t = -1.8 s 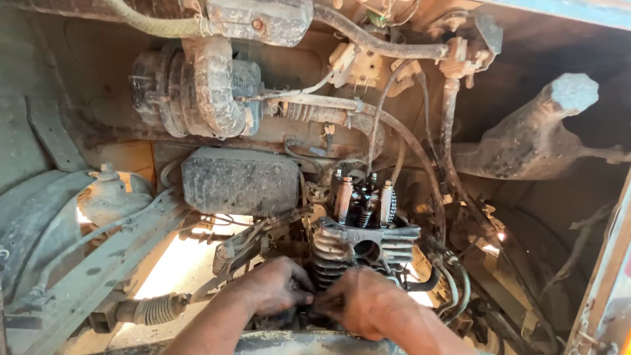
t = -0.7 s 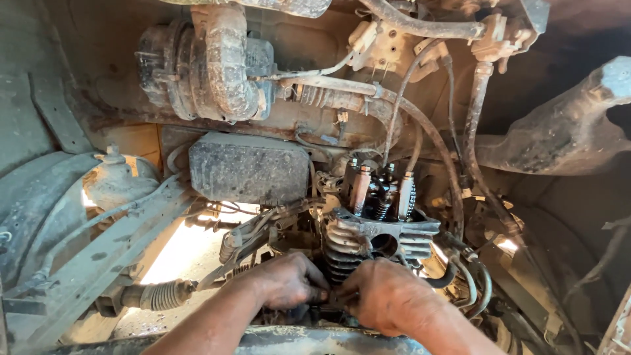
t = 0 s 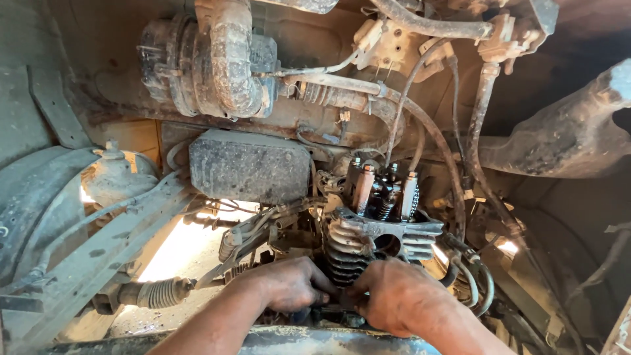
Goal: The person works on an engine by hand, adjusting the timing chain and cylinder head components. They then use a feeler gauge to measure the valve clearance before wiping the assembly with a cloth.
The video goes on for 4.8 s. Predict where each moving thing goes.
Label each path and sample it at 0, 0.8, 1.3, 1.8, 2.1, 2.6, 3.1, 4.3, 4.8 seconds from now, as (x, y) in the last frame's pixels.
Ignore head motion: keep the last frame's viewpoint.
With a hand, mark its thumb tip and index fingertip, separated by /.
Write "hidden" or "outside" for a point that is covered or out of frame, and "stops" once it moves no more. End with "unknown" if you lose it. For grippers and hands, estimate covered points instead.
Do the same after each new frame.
flat metal feeler gauge: (341, 299) (345, 303) (348, 299) (340, 302) (340, 307) hidden hidden (398, 302) (394, 302)
dark greasy cloth: (294, 316) (294, 316) (294, 314) (286, 312) (285, 311) (276, 314) (277, 312) (278, 314) (270, 311)
left hand: (308, 301)/(336, 301) (303, 302)/(342, 297) (307, 299)/(344, 295) (298, 298)/(333, 294) (319, 296)/(331, 293) (317, 296)/(295, 282) (307, 296)/(290, 281) (309, 296)/(297, 306) (308, 280)/(300, 292)
right hand: (361, 311)/(347, 300) (357, 315)/(348, 304) (361, 305)/(355, 299) (364, 310)/(354, 302) (357, 310)/(343, 301) (445, 309)/(438, 300) (447, 339)/(424, 318) (414, 312)/(406, 305) (414, 312)/(407, 306)

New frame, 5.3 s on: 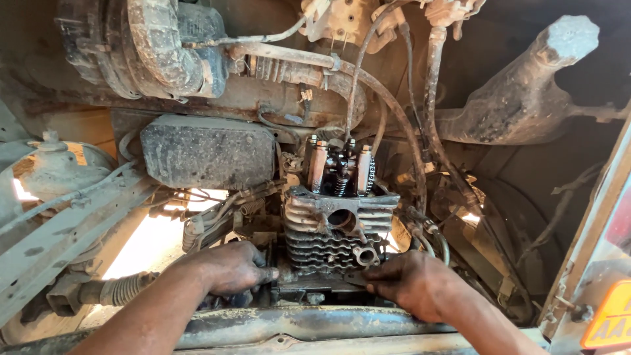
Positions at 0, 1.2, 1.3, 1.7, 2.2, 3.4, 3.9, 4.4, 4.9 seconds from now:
flat metal feeler gauge: (353, 280) (351, 273) (353, 279) (353, 271) (354, 275) (353, 278) (362, 272) (363, 275) (377, 264)
left hand: (274, 281)/(255, 279) (276, 274)/(254, 285) (278, 275)/(253, 288) (272, 276)/(248, 257) (276, 270)/(245, 269) (271, 279)/(258, 283) (274, 278)/(256, 285) (276, 279)/(258, 283) (270, 274)/(250, 282)
right hand: (370, 290)/(369, 282) (368, 286)/(368, 280) (364, 286)/(361, 278) (370, 285)/(369, 280) (363, 278)/(365, 274) (370, 285)/(370, 283) (379, 282)/(382, 279) (377, 280)/(387, 277) (387, 277)/(392, 274)

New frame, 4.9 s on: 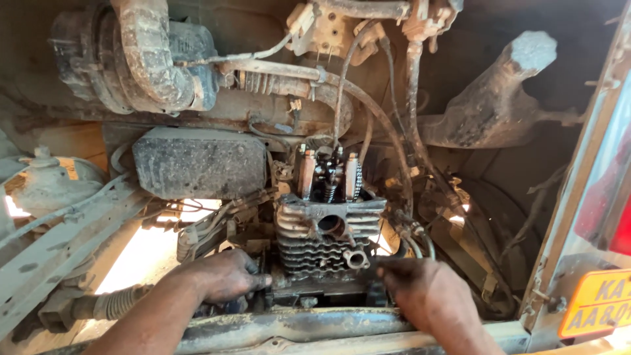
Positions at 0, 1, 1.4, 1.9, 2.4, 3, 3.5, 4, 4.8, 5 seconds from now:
flat metal feeler gauge: (369, 271) (343, 289) (342, 289) (337, 289) (366, 287) (353, 289) (339, 304) (332, 289) (339, 290) (345, 285)
dark greasy cloth: (225, 307) (237, 310) (231, 313) (228, 314) (232, 313) (237, 312) (231, 317) stops
left hand: (265, 285)/(245, 294) (275, 289)/(251, 298) (261, 294)/(251, 284) (247, 293)/(243, 290) (262, 290)/(248, 296) (271, 286)/(249, 299) (275, 289)/(247, 300) (269, 286)/(246, 298) (271, 287)/(258, 301) (269, 288)/(254, 304)
right hand: (379, 284)/(384, 280) (368, 299)/(361, 291) (364, 298)/(358, 295) (364, 296)/(356, 292) (384, 297)/(368, 275) (373, 294)/(356, 282) (362, 298)/(350, 294) (338, 295)/(338, 291) (352, 294)/(344, 288) (348, 295)/(347, 288)

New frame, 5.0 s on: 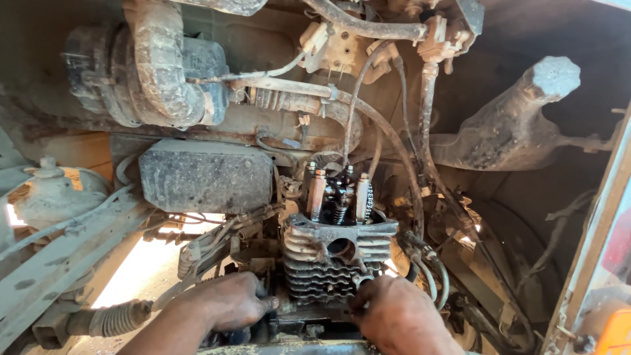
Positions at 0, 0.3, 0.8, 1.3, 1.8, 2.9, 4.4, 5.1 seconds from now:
flat metal feeler gauge: (352, 310) (355, 306) (341, 314) (345, 305) (335, 305) (342, 306) (343, 307) (346, 312)
left hand: (271, 309)/(254, 325) (271, 309)/(258, 324) (274, 305)/(250, 318) (271, 306)/(253, 322) (269, 306)/(254, 323) (270, 310)/(253, 321) (271, 305)/(250, 310) (271, 308)/(248, 312)
right hand: (355, 321)/(354, 312) (362, 311)/(353, 307) (344, 322)/(347, 313) (351, 313)/(350, 309) (346, 308)/(343, 302) (343, 317)/(347, 313) (350, 320)/(349, 313) (350, 319)/(355, 314)

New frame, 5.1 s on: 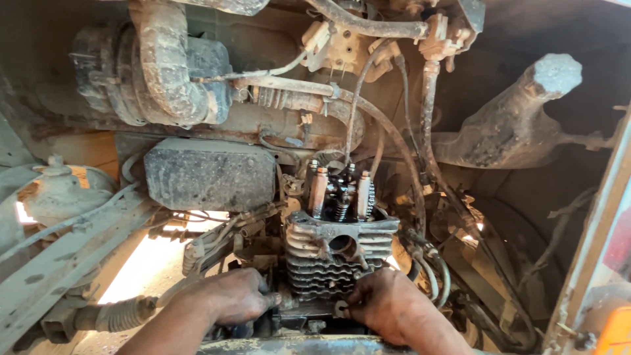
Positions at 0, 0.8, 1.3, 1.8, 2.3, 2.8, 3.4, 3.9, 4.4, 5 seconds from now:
flat metal feeler gauge: (343, 309) (349, 304) (344, 313) (398, 289) (388, 304) (416, 283) (421, 283) (422, 272) (419, 280) (403, 280)
dark greasy cloth: (233, 329) (222, 333) (231, 331) (236, 282) (293, 314) (382, 305) (338, 313) (409, 307) (394, 315) (378, 310)
left hand: (269, 305)/(247, 309) (264, 307)/(246, 319) (270, 302)/(249, 304) (243, 266)/(234, 259) (306, 286)/(292, 289) (372, 324)/(367, 320) (314, 298)/(313, 289) (399, 325)/(394, 321) (354, 316)/(374, 307) (349, 315)/(341, 308)
right hand: (347, 315)/(352, 310) (342, 315)/(345, 308) (363, 313)/(364, 304) (402, 292)/(407, 279) (398, 304)/(398, 294) (420, 276)/(427, 290) (425, 283)/(430, 295) (425, 272)/(429, 288) (424, 279)/(430, 294) (429, 301)/(410, 281)

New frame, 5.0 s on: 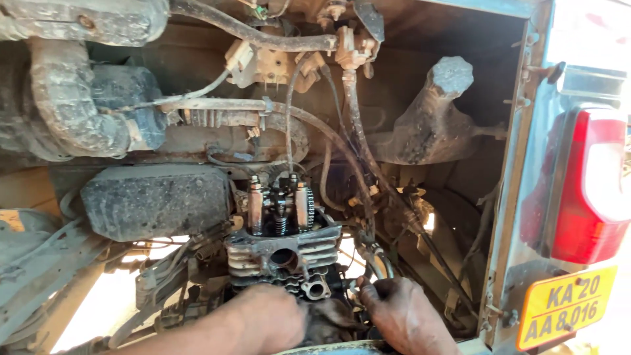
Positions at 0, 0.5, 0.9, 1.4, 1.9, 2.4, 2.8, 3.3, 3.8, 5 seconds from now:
flat metal feeler gauge: (357, 284) (360, 285) (348, 307) (356, 296) (321, 324) (295, 306) (278, 320) (284, 320) (278, 323) (268, 327)
dark greasy cloth: (327, 319) (287, 327) (96, 346) (331, 324) (208, 336) (188, 330) (198, 335) (202, 336) (200, 341) (192, 348)
left hand: (297, 329)/(292, 322) (242, 332)/(236, 325) (175, 294)/(178, 304) (293, 339)/(314, 323) (178, 340)/(202, 316) (172, 349)/(193, 302) (189, 329)/(181, 323) (194, 327)/(179, 342) (186, 332)/(173, 346) (187, 329)/(165, 345)
right hand: (382, 302)/(365, 284) (382, 304)/(365, 284) (350, 306)/(365, 315) (357, 292)/(374, 305) (339, 329)/(326, 319) (320, 308)/(302, 303) (298, 323)/(302, 312) (303, 323)/(312, 322) (310, 319)/(323, 323) (286, 328)/(299, 323)

